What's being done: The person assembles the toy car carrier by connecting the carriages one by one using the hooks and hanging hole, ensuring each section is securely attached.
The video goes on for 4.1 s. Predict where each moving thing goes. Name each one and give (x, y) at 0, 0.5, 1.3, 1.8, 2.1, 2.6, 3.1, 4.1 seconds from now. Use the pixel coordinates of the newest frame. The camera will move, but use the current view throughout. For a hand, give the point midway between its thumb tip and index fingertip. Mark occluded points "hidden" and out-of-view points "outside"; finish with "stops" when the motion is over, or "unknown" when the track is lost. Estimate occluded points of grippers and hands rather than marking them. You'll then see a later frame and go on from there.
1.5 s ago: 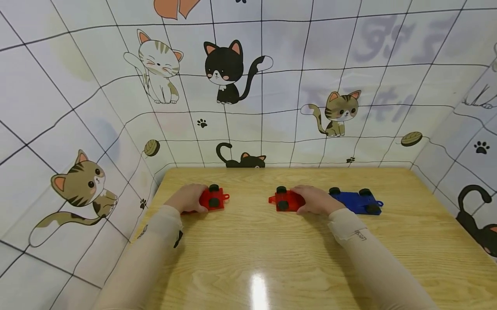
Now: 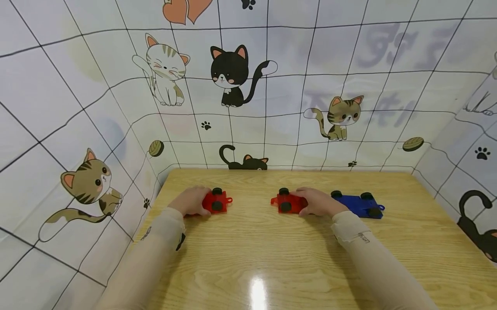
red toy carriage: (206, 202) (207, 202) (212, 202) (215, 202) (217, 203) (219, 204) (221, 204) (227, 205)
left hand: (214, 204) (215, 203) (220, 202) (223, 203) (225, 203) (228, 205) (229, 205) (235, 205)

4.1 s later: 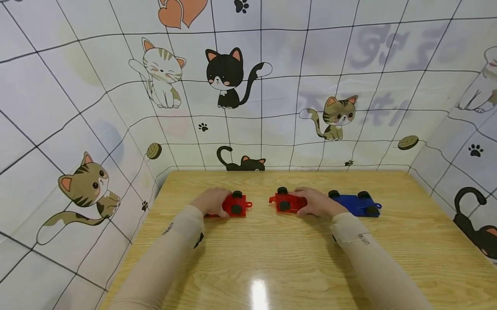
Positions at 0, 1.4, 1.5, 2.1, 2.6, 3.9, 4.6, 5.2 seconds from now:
red toy carriage: (225, 206) (229, 206) (229, 206) (231, 206) (233, 206) (237, 207) (240, 206) (242, 207)
left hand: (233, 206) (237, 207) (237, 207) (239, 207) (241, 207) (246, 208) stops

